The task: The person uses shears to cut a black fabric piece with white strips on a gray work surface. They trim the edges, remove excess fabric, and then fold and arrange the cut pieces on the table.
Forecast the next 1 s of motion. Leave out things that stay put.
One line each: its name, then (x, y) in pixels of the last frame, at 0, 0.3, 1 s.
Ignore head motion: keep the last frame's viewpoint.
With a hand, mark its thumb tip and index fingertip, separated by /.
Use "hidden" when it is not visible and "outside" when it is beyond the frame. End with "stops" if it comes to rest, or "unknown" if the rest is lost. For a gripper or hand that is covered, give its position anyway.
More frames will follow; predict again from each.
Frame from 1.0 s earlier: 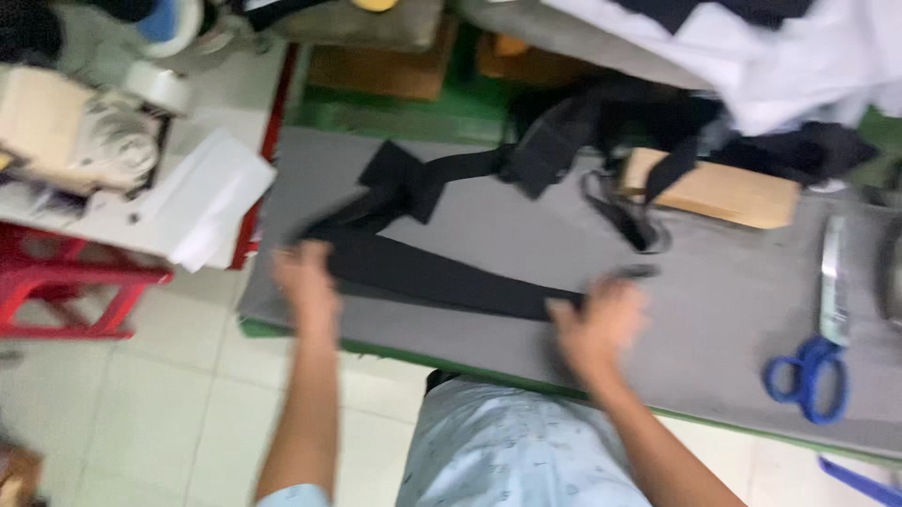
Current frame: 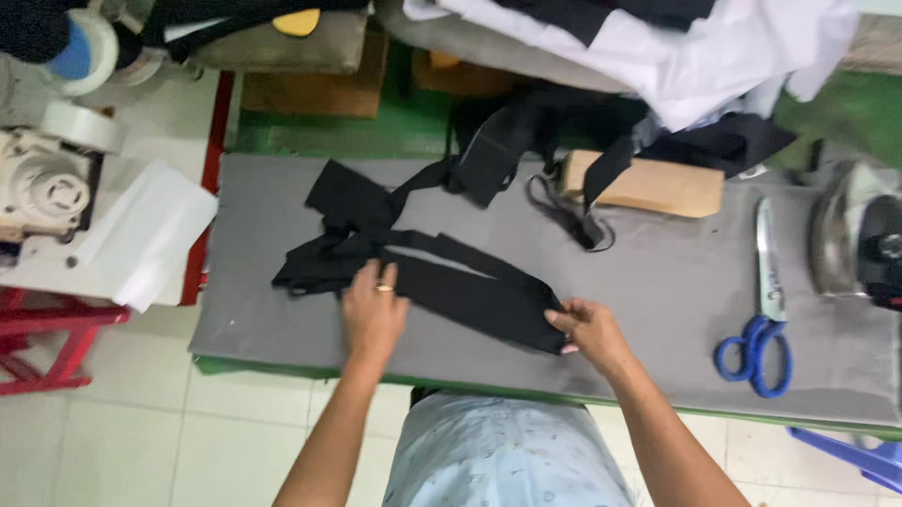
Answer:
long black fabric piece with straps: (416, 279) (434, 282) (356, 176)
small black fabric piece: (730, 144) (734, 134) (665, 312)
left hand: (408, 298)/(396, 266) (428, 297)/(424, 299) (311, 122)/(307, 118)
right hand: (557, 308)/(562, 304) (721, 164)/(723, 146) (701, 308)/(709, 296)

